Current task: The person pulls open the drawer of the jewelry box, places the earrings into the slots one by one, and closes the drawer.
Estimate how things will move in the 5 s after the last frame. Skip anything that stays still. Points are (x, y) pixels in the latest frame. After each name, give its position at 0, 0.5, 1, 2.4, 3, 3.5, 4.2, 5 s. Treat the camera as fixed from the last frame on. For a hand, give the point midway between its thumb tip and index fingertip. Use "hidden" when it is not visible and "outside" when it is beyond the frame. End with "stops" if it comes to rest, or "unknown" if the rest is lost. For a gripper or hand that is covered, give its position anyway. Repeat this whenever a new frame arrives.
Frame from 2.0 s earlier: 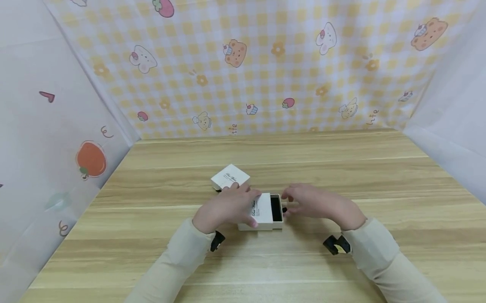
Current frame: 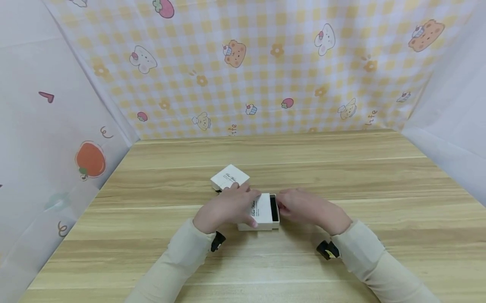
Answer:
left hand: (257, 212) (257, 212) (257, 212) (257, 213) (259, 212) (261, 208) (263, 212) (267, 207)
right hand: (280, 212) (275, 212) (272, 213) (273, 213) (270, 205) (271, 210) stops

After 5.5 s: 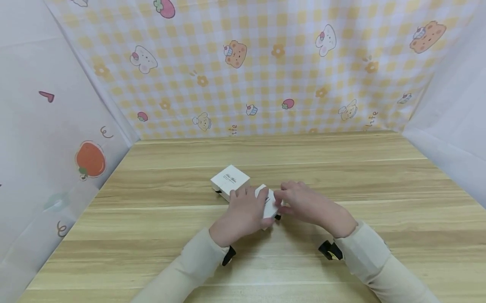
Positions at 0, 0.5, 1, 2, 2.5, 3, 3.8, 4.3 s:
white jewelry box with drawer: (266, 204) (270, 200) (272, 199) (276, 195) (277, 191) (280, 185) (281, 179) (281, 177)
left hand: (268, 206) (271, 203) (271, 203) (269, 202) (271, 198) (274, 193) (276, 183) (273, 180)
right hand: (276, 212) (282, 207) (276, 208) (282, 209) (283, 201) (284, 195) (287, 185) (288, 182)

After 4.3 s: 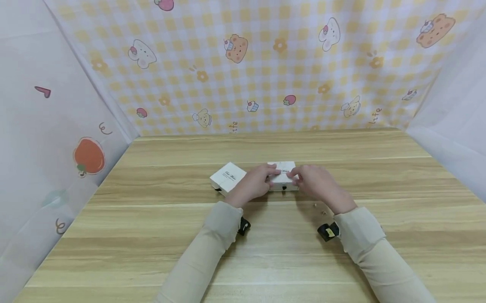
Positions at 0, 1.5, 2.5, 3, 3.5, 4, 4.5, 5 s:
left hand: (274, 178) (272, 170) (234, 164) (220, 168) (219, 173) (220, 175) (220, 176) (221, 181)
right hand: (289, 181) (286, 176) (252, 195) (240, 191) (235, 191) (233, 190) (234, 189) (237, 193)

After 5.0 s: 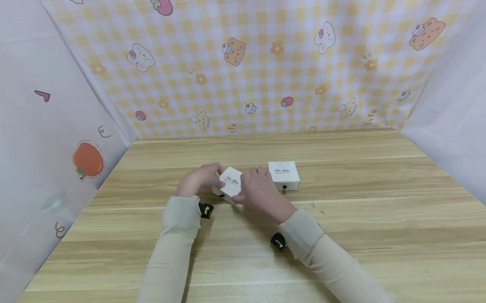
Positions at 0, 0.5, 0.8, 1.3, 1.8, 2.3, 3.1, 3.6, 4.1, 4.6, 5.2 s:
white jewelry box with drawer: (231, 183) (234, 187) (237, 191) (243, 196) (251, 201) (257, 206) (261, 209) stops
left hand: (221, 182) (223, 188) (227, 193) (234, 192) (242, 198) (246, 199) (250, 207) (253, 214) stops
right hand: (236, 194) (241, 200) (245, 202) (252, 207) (262, 212) (269, 213) (271, 213) (271, 212) (271, 212) (272, 208) (281, 206)

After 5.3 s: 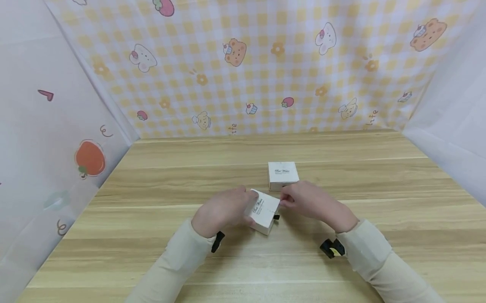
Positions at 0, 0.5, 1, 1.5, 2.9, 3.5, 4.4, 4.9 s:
left hand: (251, 216) (261, 215) (265, 214) (264, 213) (261, 215) stops
right hand: (280, 206) (277, 206) (274, 205) (272, 205) (269, 214) (269, 213) (273, 214) (278, 214)

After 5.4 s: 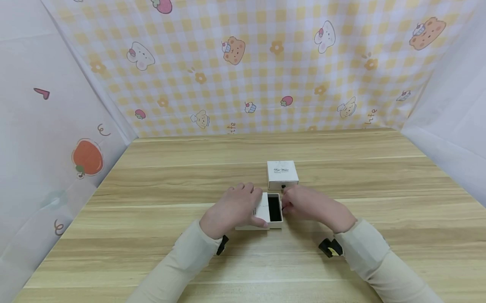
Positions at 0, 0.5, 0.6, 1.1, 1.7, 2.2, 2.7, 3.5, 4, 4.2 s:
right hand: (283, 214) (286, 215) (286, 215) (287, 215) (282, 196) (269, 206) (266, 211) (269, 209) (272, 211) (273, 212)

